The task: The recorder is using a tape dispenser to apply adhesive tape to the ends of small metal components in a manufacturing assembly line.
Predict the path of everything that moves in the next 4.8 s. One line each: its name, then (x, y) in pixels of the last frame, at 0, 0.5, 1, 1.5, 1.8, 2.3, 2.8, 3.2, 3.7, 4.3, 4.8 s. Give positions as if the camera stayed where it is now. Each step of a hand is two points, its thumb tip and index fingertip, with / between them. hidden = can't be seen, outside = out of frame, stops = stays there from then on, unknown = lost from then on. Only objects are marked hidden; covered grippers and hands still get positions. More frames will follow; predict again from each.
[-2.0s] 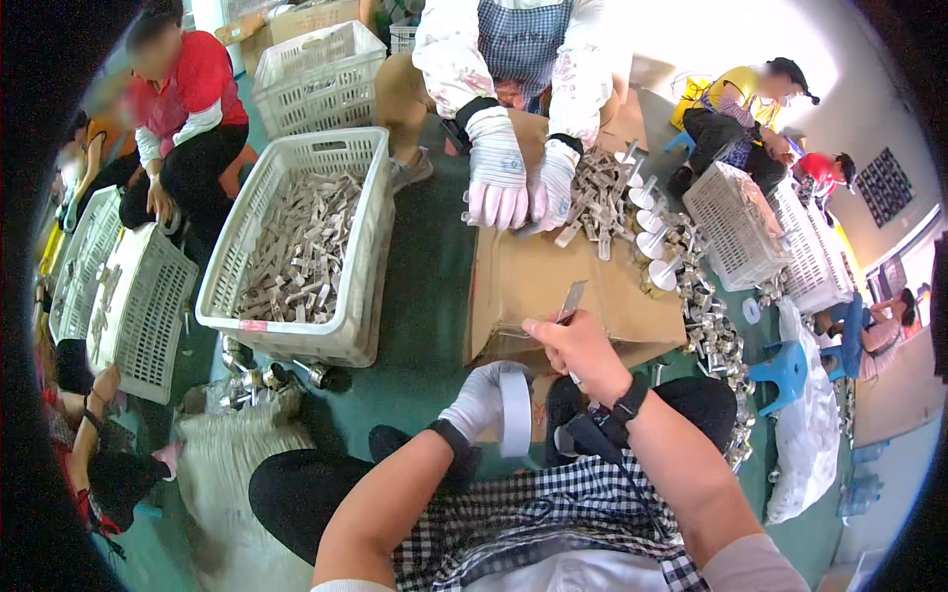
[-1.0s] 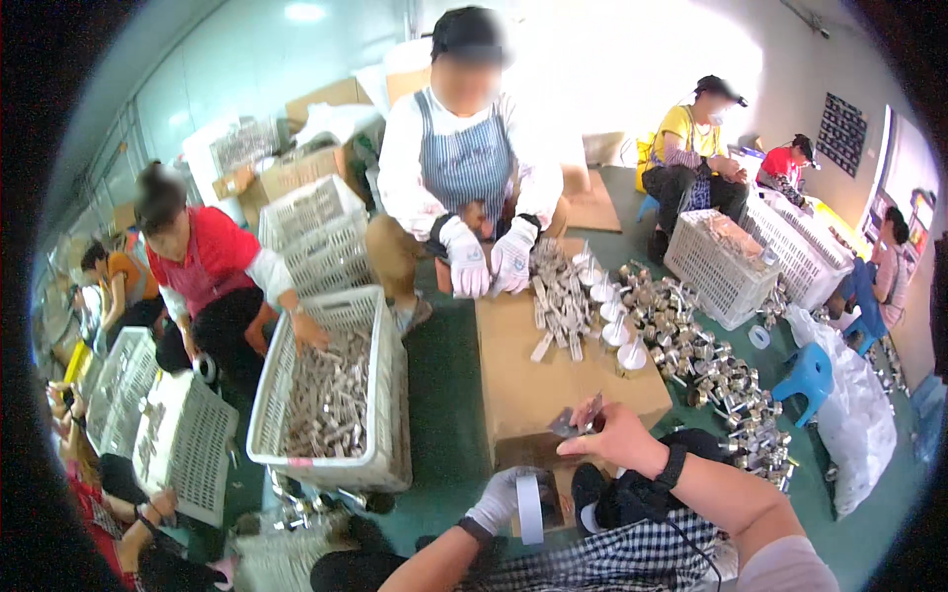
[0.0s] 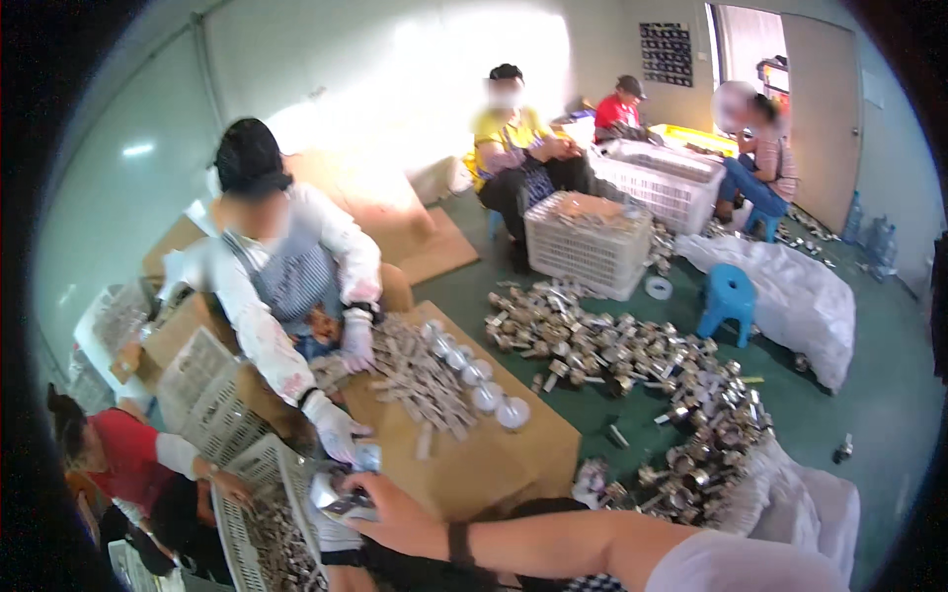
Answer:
white tape roll: (329, 493) (344, 484) (384, 497) (416, 493) (424, 495) (426, 484) (381, 508) (406, 491) (405, 486) (394, 499) (404, 481)
metal tape cutter blade: (360, 477) (375, 473) (396, 490) (410, 492) (410, 497) (428, 483) (393, 485) (398, 484) (394, 483) (402, 491) (412, 475)
left hand: (318, 487)/(335, 481) (326, 475)/(339, 472) (350, 472)/(357, 462) (384, 457)/(398, 452) (393, 462)/(404, 456) (395, 452)/(407, 447) (368, 477)/(385, 471) (372, 457)/(389, 451) (373, 458)/(383, 452) (364, 466)/(383, 462) (375, 454)/(392, 450)
right hand: (353, 524)/(351, 490) (365, 519)/(365, 494) (402, 535)/(402, 506) (421, 529)/(418, 509) (417, 529)/(419, 508) (428, 515)/(433, 497) (392, 520)/(397, 493) (403, 516)/(406, 495) (399, 515)/(406, 495) (401, 521)/(406, 503) (407, 505)/(417, 490)

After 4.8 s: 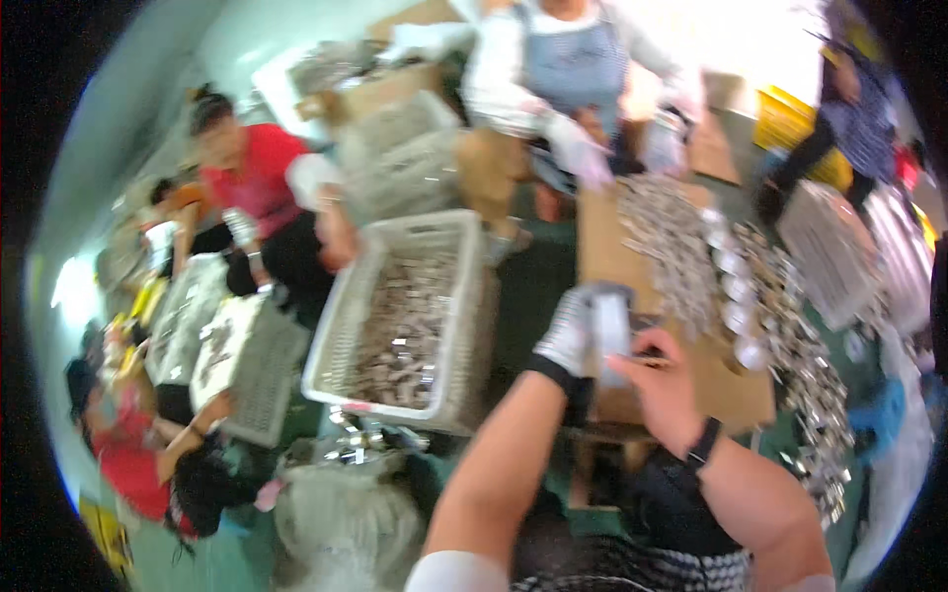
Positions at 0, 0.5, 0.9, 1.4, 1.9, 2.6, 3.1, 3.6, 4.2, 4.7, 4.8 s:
white tape roll: (612, 337) (618, 336) (593, 339) (589, 342) (591, 342) (574, 406) (565, 464) (578, 467) stops
metal tape cutter blade: (646, 340) (648, 338) (633, 338) (629, 342) (630, 341) (612, 442) (597, 493) (609, 490) (607, 482) stops
left hand: (606, 290)/(622, 298) (605, 291)/(620, 293) (593, 296)/(608, 299) (593, 300)/(607, 304) (596, 296)/(610, 300) (583, 367)/(596, 377) (571, 426)/(586, 434) (590, 427)/(600, 431) (591, 424)/(600, 427) stops
right hand: (617, 368)/(637, 359) (615, 367)/(633, 355) (602, 367)/(622, 358) (598, 371)/(618, 360) (601, 371)/(621, 360) (577, 480)/(601, 466) (563, 519)/(582, 511) (575, 513)/(598, 506) (574, 506)/(596, 499) stops

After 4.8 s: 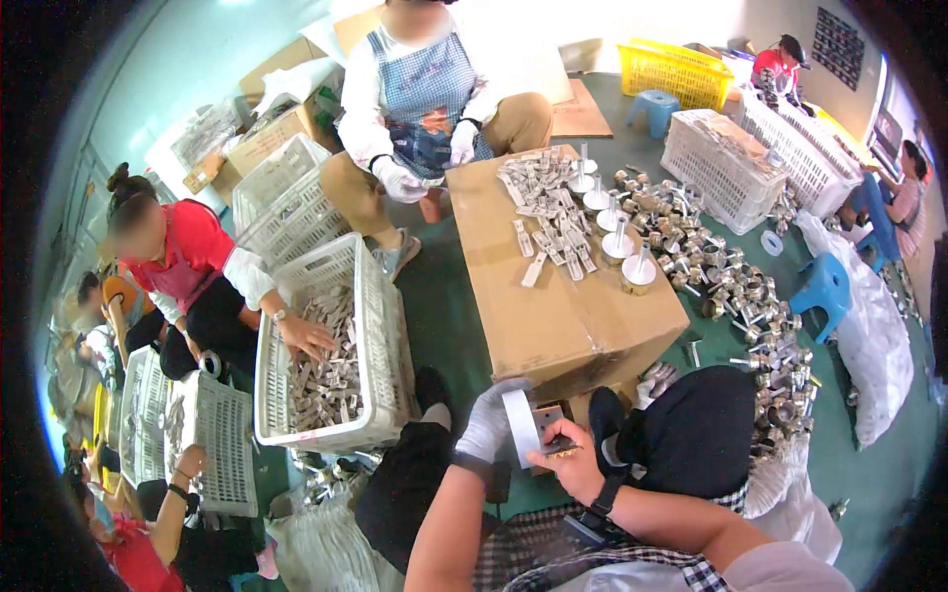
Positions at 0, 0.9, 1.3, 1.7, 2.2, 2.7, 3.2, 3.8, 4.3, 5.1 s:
white tape roll: (523, 428) (528, 421) (539, 415) (530, 419) (530, 424) (528, 425) (526, 424) (525, 425) (526, 423) (531, 401)

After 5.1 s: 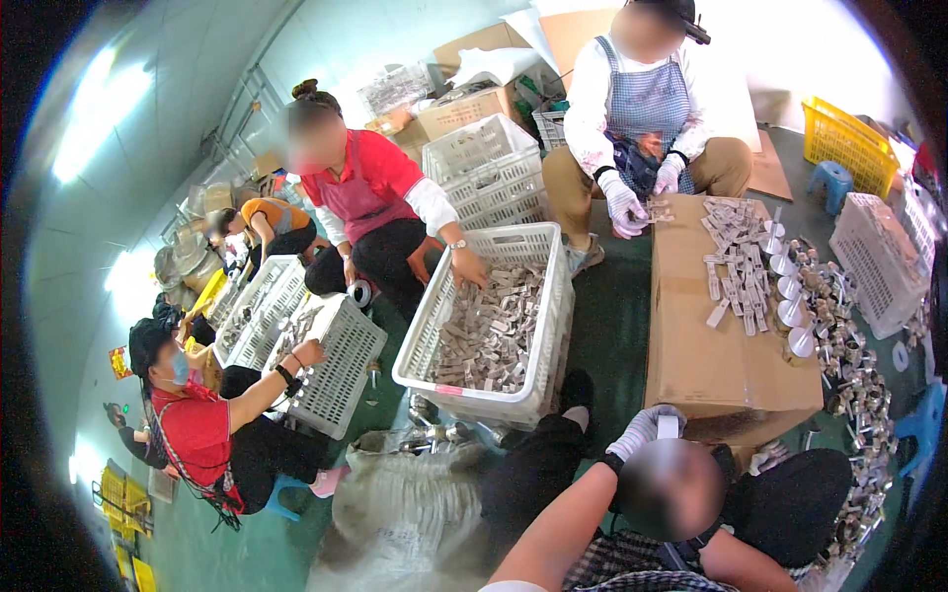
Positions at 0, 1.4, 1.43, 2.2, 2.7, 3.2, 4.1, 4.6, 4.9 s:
white tape roll: (668, 431) (659, 450) stops

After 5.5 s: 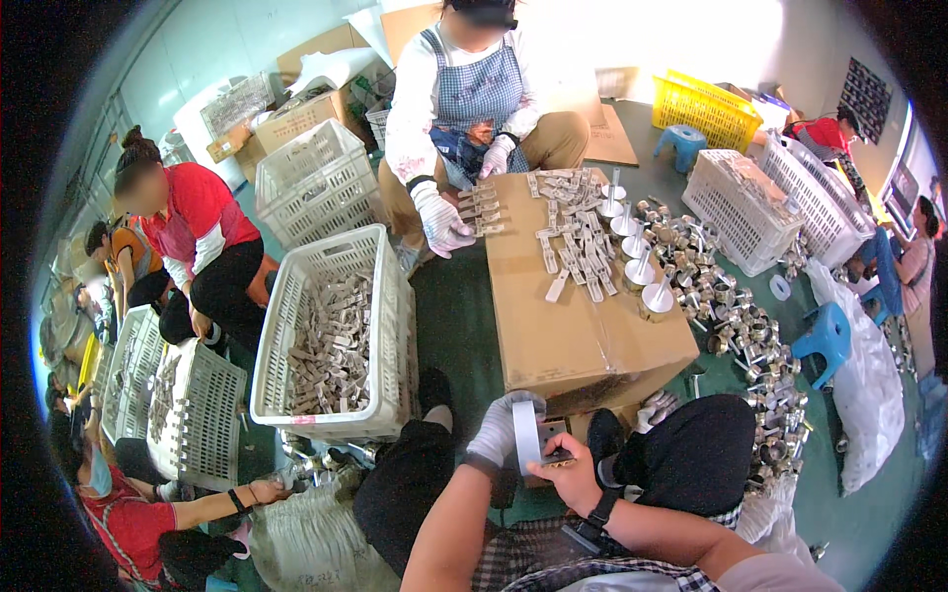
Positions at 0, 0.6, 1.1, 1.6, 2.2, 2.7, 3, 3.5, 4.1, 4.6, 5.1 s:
left hand: (529, 409)/(535, 403) (526, 401)/(538, 404) (538, 398)/(546, 395) (536, 393)/(546, 395) (529, 396)/(545, 399) (530, 404)/(537, 404) (528, 403)/(536, 404) (527, 403)/(535, 402) (532, 397)/(545, 402) stops

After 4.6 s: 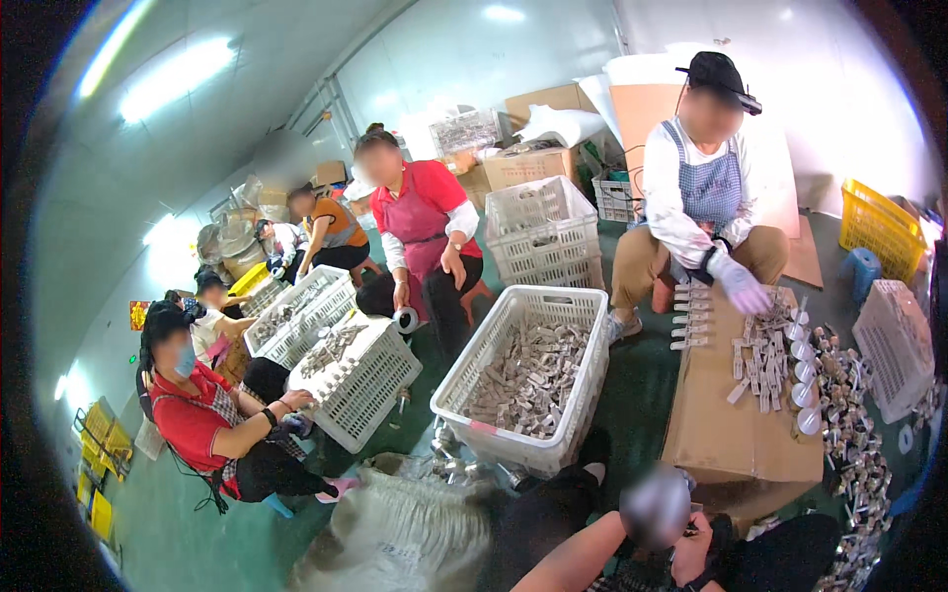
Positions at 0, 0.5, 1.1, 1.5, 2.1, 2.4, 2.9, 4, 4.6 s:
left hand: (684, 477)/(690, 483) (680, 479)/(691, 487) (675, 488)/(683, 492) (684, 479)/(693, 488) (689, 481)/(695, 486) (688, 480)/(694, 486) (682, 482)/(694, 478) (684, 488)/(693, 489) (669, 493)/(677, 495)

